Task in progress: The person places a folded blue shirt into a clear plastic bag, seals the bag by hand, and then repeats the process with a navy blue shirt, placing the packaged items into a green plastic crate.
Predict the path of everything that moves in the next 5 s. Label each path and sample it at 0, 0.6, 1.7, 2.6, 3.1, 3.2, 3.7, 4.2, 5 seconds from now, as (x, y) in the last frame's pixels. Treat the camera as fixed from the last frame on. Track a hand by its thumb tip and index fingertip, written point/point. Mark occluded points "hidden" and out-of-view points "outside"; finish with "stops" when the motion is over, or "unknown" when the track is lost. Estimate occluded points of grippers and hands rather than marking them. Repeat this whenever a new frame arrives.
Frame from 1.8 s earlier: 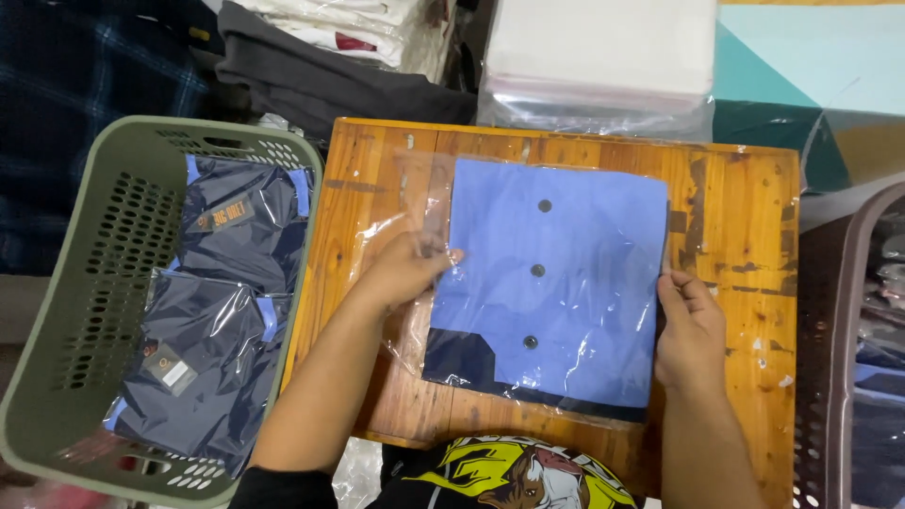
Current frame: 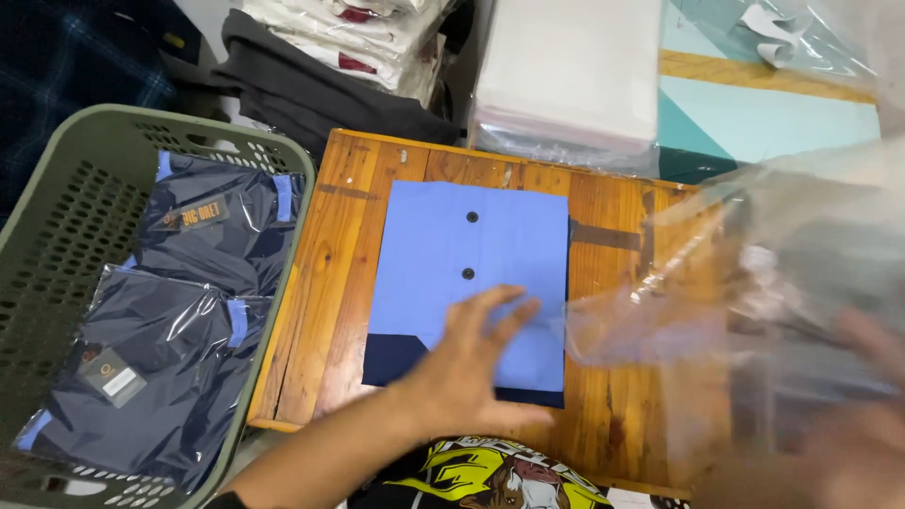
crinkled clear plastic bag: (735, 283) (576, 207) (565, 169) (547, 269) (511, 242) (503, 275) (507, 272) (514, 277) (514, 266)
left hand: (545, 425)/(536, 303) (517, 290)/(529, 259) (419, 161)/(441, 176) (400, 236)/(404, 199) (377, 280)/(384, 274) (397, 330)/(391, 281) (392, 289)/(397, 271) (399, 283)/(401, 284) (515, 276)/(496, 215)
right hand: (859, 405)/(851, 323) (742, 175)/(757, 133) (719, 188)/(703, 201) (707, 267)/(718, 266) (631, 338)/(630, 328) (587, 361)/(613, 339) (602, 307)/(613, 303) (619, 300)/(649, 275) (593, 279)/(629, 243)

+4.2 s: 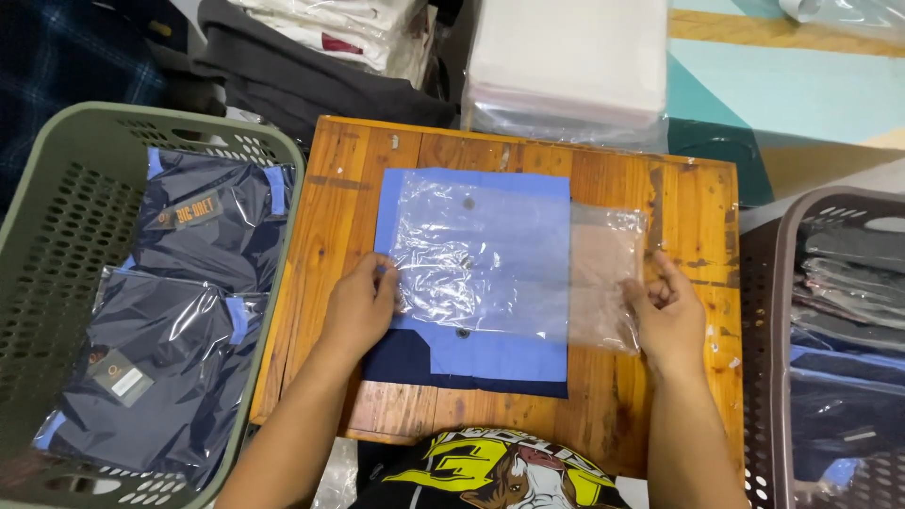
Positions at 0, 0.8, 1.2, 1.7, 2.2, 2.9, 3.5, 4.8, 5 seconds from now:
crinkled clear plastic bag: (516, 264) (515, 254) (517, 256) (516, 256) (516, 254) (513, 260) (531, 263) (525, 246) (524, 243)
left hand: (397, 275)/(399, 276) (514, 266)/(493, 202) (528, 260)/(521, 213) (522, 260)/(511, 211) (413, 252)/(437, 236) (384, 293)/(412, 255) (400, 245)/(409, 264) (414, 240)/(402, 212) (503, 262)/(514, 230)
right hand: (627, 284)/(659, 256) (599, 264)/(638, 225) (517, 261)/(541, 223) (515, 261)/(537, 226) (585, 272)/(582, 244) (633, 334)/(613, 292) (646, 284)/(641, 297) (500, 279)/(517, 234) (502, 276)/(516, 235)

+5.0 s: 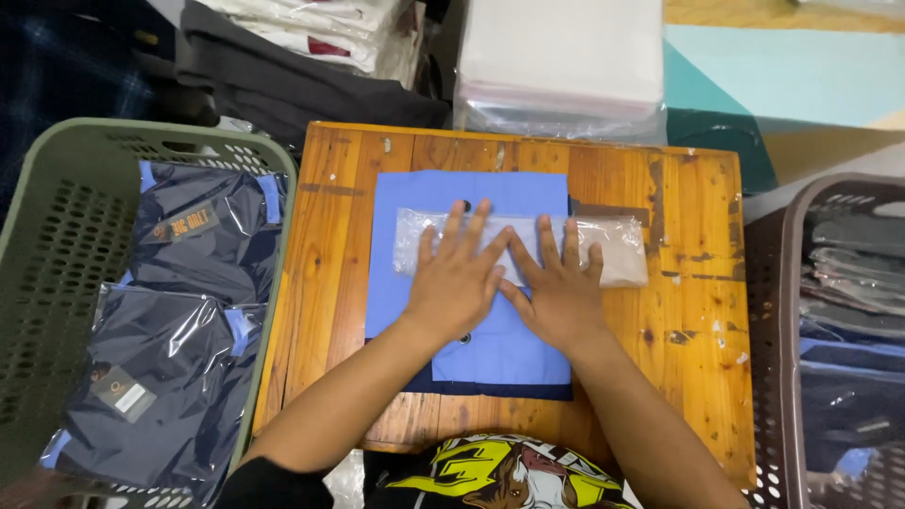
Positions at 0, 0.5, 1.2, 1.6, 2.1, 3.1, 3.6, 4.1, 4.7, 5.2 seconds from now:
crinkled clear plastic bag: (519, 246) (520, 252) (518, 275) (521, 279) (527, 288) (528, 247) (516, 252) (533, 256) (437, 346) outside
left hand: (498, 267)/(507, 234) (505, 264)/(508, 231) (496, 271)/(504, 230) (486, 270)/(516, 269) (477, 301)/(500, 289) (491, 296)/(498, 298) (495, 276)/(465, 232) (502, 269)/(476, 198) (381, 339)/(369, 316) outside
right hand: (497, 281)/(511, 238) (525, 273)/(552, 226) (552, 285)/(581, 269) (550, 286)/(562, 264) (552, 282)/(550, 261) (548, 298)/(547, 285) (533, 274)/(552, 282) (541, 273)/(586, 230) (479, 313)/(485, 296) (297, 491)/(296, 473)

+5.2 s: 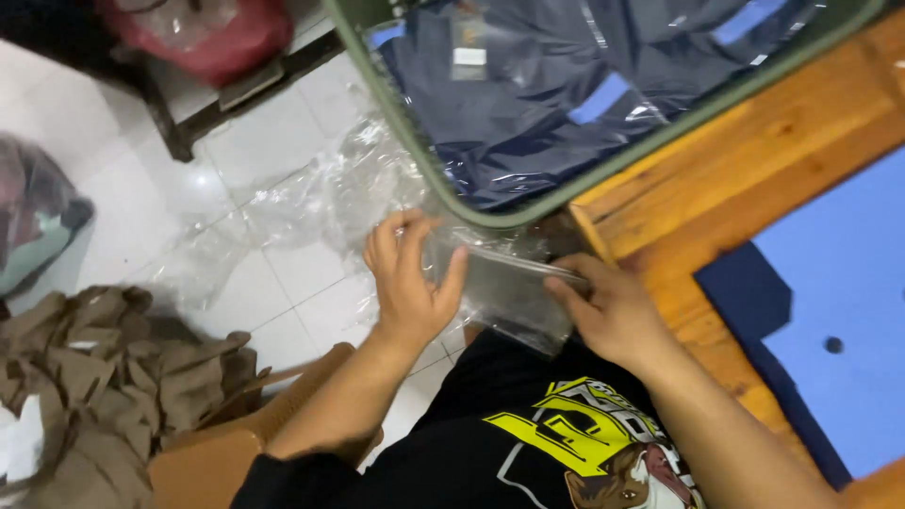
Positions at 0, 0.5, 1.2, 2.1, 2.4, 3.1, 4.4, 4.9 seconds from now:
folded navy and light blue shirt: (841, 318) (841, 318) (841, 318) (841, 318) (841, 318) (854, 319) (872, 382) (862, 371)
crinkled clear plastic bag: (512, 294) (456, 269) (462, 274) hidden hidden hidden hidden hidden
left hand: (466, 249)/(443, 223) (461, 298)/(463, 258) (484, 262)/(467, 240) (471, 262)/(463, 228) (605, 350)/(591, 343) (850, 321)/(890, 281) (859, 253)/(865, 251) (878, 325)/(883, 286)
right hand: (552, 286)/(551, 273) (472, 240)/(476, 240) (468, 270)/(471, 251) (591, 311)/(569, 287) (810, 363)/(902, 319) (838, 329)/(880, 293) outside outside

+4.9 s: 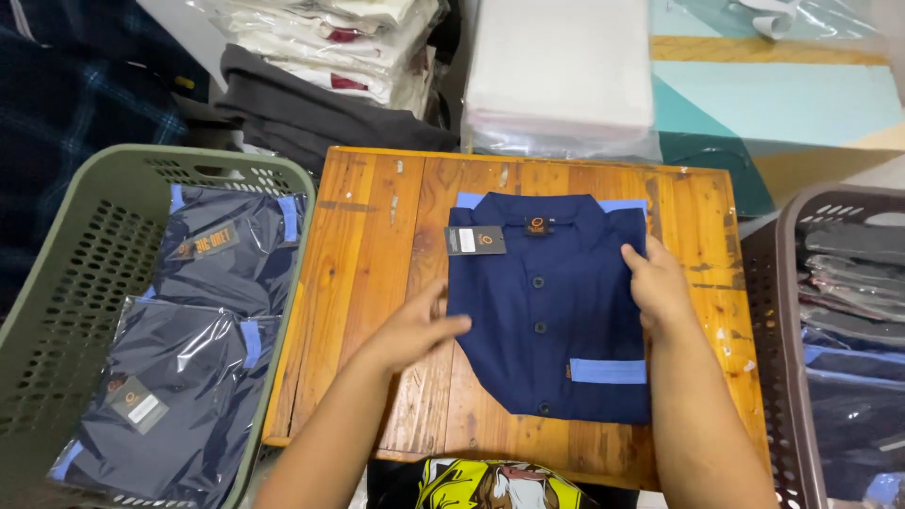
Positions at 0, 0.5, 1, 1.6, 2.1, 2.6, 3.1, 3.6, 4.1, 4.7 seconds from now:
smooth clear plastic bag: hidden hidden hidden hidden hidden hidden hidden (552, 41) (552, 46) (546, 64)
left hand: (473, 318)/(470, 282) (446, 327)/(428, 293) (482, 265)/(476, 219) (547, 301)/(515, 257) (482, 236)/(478, 217) stops
right hand: (627, 242)/(626, 231) (613, 246)/(624, 244) (617, 253)/(630, 241) (622, 246)/(640, 228) (579, 166)/(584, 145) (515, 159)/(547, 131) (553, 129)/(574, 140) (549, 126)/(553, 112) (557, 118)/(559, 118) (549, 148)/(552, 146)

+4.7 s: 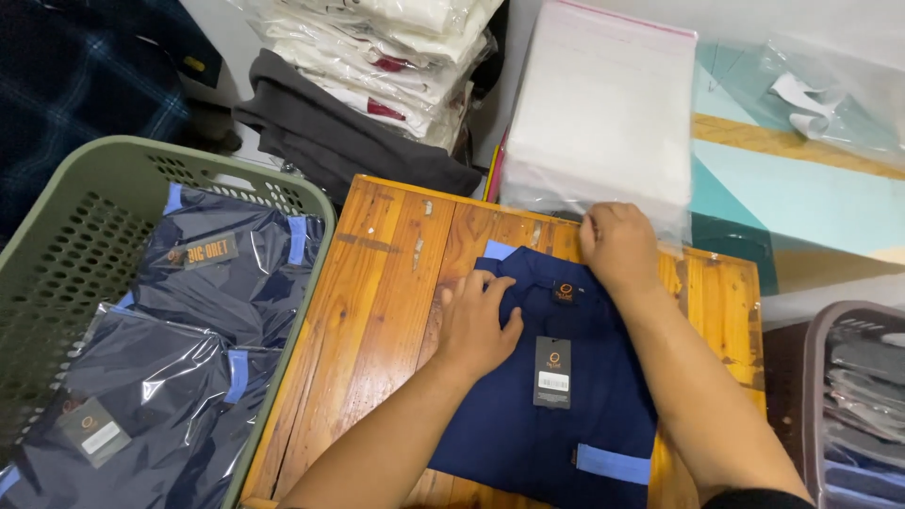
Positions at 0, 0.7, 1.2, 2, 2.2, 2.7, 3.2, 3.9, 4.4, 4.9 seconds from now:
smooth clear plastic bag: (600, 134) (593, 258) (547, 398) (544, 386) (551, 377) (565, 359) (588, 317) (670, 319) (597, 207) (591, 216)
left hand: (515, 310)/(512, 282) (498, 314)/(508, 282) (485, 295)/(467, 273) (483, 283)/(485, 274) (482, 269)/(481, 272) (494, 250)/(490, 247) (516, 192)/(520, 200) (548, 325)/(551, 305) (505, 284)/(495, 243) (492, 304)/(495, 240)
right hand: (589, 218)/(591, 216) (553, 355)/(558, 353) outside (639, 317)/(642, 311) (664, 305)/(663, 304) (678, 294)/(682, 289) (726, 249)/(721, 252) (801, 403)/(812, 381) (644, 319)/(699, 288) (634, 330)/(652, 322)

